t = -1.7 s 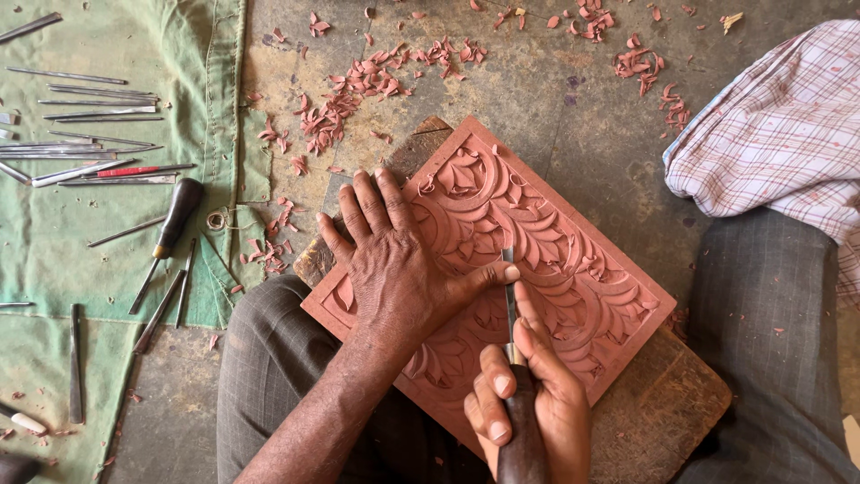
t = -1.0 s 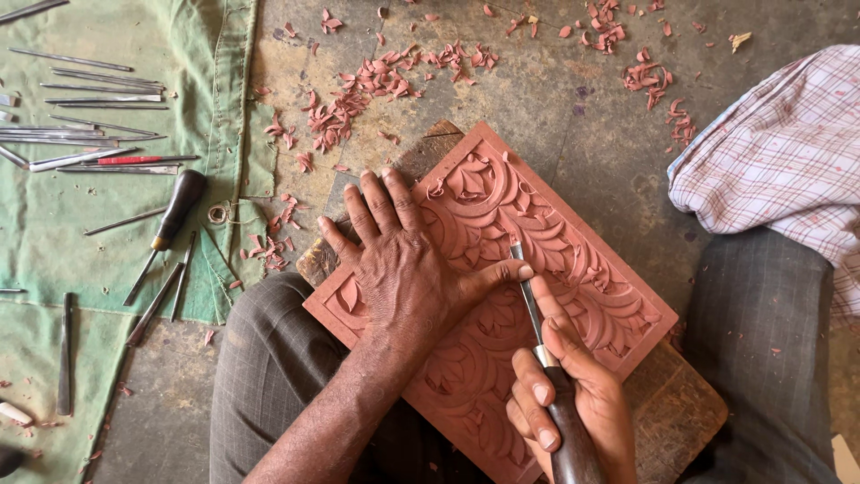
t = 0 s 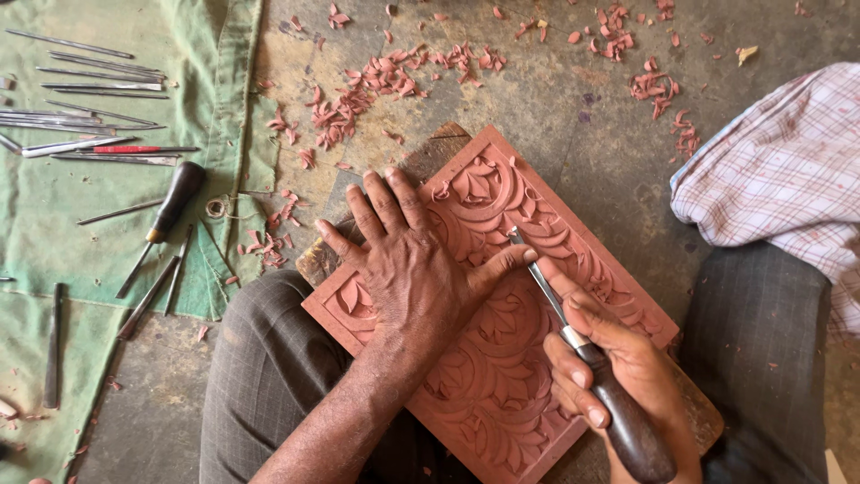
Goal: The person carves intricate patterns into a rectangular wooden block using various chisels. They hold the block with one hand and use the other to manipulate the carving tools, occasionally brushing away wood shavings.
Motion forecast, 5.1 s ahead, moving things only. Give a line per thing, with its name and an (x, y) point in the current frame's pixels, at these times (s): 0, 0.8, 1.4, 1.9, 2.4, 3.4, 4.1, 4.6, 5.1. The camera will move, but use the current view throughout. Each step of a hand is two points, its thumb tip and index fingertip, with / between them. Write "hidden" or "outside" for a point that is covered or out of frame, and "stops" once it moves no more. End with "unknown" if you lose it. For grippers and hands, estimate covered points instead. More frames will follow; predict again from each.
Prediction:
carved reddish wooden block: (490, 315) (494, 334) (494, 334) (494, 334) (503, 329) (522, 325) (514, 345) stops
chisel with dark brown wooden handle: (578, 342) (770, 434) outside outside outside outside outside outside outside
left hand: (530, 260)/(383, 175) (559, 407)/(558, 335) outside outside outside/(479, 422) outside/(506, 448) outside/(592, 422) outside/(555, 471) outside/(593, 429)
right hand: (584, 306)/(541, 270) (741, 428)/(746, 369) unknown

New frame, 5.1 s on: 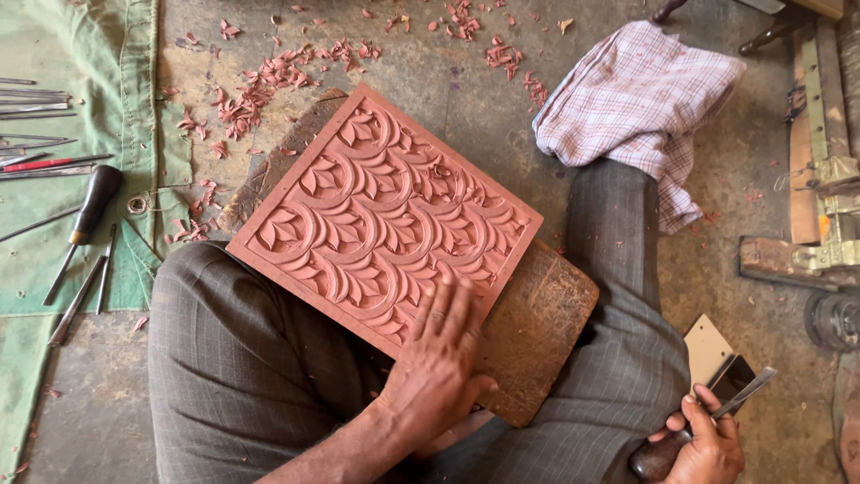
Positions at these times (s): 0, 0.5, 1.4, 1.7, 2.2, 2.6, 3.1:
carved reddish wooden block: (387, 229) (387, 229) (387, 229) (387, 229) (387, 229) (387, 229) (406, 222)
chisel with dark brown wooden handle: (705, 423) (706, 426) (707, 429) (700, 428) (691, 425) (676, 399) (609, 285)
left hand: (496, 383)/(481, 307) (507, 351)/(472, 251) (521, 440)/(523, 399) (485, 409)/(483, 345) (493, 449)/(485, 437) (387, 423)/(370, 386) (425, 350)/(363, 284)
right hand: (690, 400)/(694, 391) (693, 400)/(697, 391) (695, 407)/(701, 394) (691, 404)/(696, 392) (681, 403)/(688, 390) (666, 362)/(686, 343) (593, 282)/(601, 251)

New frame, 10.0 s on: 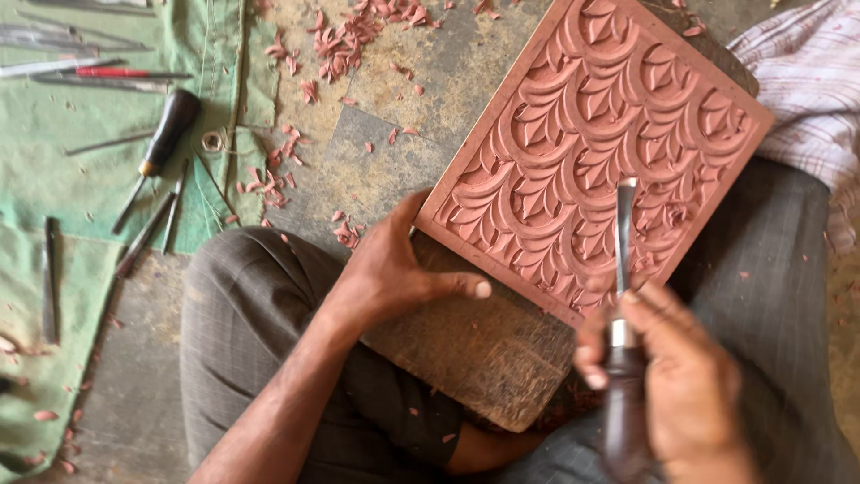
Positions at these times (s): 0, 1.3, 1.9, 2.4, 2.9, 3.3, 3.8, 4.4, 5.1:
carved reddish wooden block: (598, 159) (584, 157) (584, 158) (584, 162) (583, 160) (579, 161) (579, 155) (578, 156) (578, 166)
chisel with dark brown wooden handle: (623, 333) (451, 351) (445, 352) (454, 355) (467, 354) (460, 351) (499, 355) (464, 347) (674, 338)
left hand: (487, 296)/(428, 188) (479, 273)/(436, 179) (479, 274)/(433, 181) (484, 270)/(431, 180) (484, 269)/(427, 179) (482, 266)/(427, 179) (486, 277)/(418, 177) (484, 270)/(427, 180) (477, 264)/(416, 181)
right hand: (632, 299)/(588, 287) (472, 320)/(485, 273) (470, 321)/(484, 271) (479, 317)/(483, 265) (490, 319)/(492, 263) (483, 315)/(482, 261) (517, 310)/(505, 262) (486, 314)/(482, 263) (651, 325)/(668, 277)

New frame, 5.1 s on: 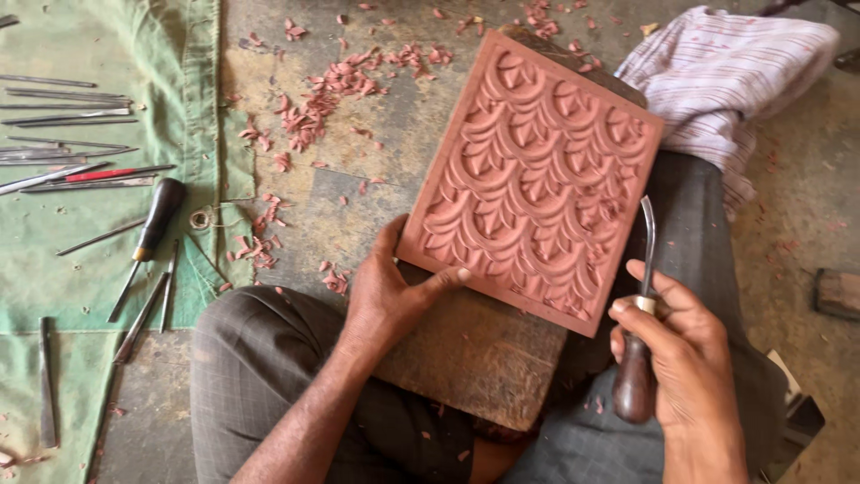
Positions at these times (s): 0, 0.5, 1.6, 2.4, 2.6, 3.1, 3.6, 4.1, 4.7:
chisel with dark brown wooden handle: (644, 309) (595, 318) (611, 298) (555, 271) (595, 301) (610, 301) (589, 303) (561, 265) (592, 307)
left hand: (467, 277)/(400, 216) (477, 266)/(395, 205) (504, 268)/(392, 212) (501, 280)/(389, 208) (506, 283)/(379, 225) (507, 270)/(385, 230) (500, 263)/(386, 226) (471, 248)/(385, 222) (499, 267)/(382, 227)
right hand: (622, 301)/(628, 260) (584, 308)/(571, 258) (572, 288)/(538, 275) (538, 274)/(509, 226) (570, 285)/(534, 243) (570, 297)/(535, 279) (557, 297)/(519, 277) (539, 267)/(509, 225) (556, 301)/(521, 279)

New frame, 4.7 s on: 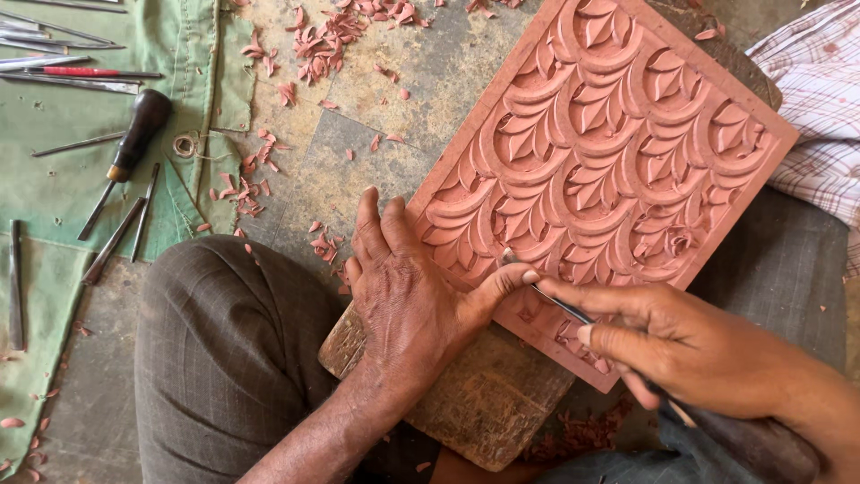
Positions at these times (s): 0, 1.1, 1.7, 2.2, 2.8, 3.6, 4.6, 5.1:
chisel with dark brown wooden handle: (632, 352) (604, 336) (640, 345) (574, 360) (595, 356) (577, 353) (590, 347) (528, 355)
left hand: (524, 278)/(389, 199) (502, 263)/(391, 199) (515, 275)/(390, 201) (492, 259)/(387, 201) (505, 276)/(379, 201) (489, 263)/(380, 204) (496, 266)/(381, 196) (478, 251)/(384, 198)
right hand: (586, 335)/(550, 291) (581, 305)/(559, 234) (582, 321)/(543, 280) (530, 335)/(505, 274) (547, 335)/(523, 288) (533, 332)/(504, 282) (548, 322)/(520, 280) (502, 326)/(483, 268)

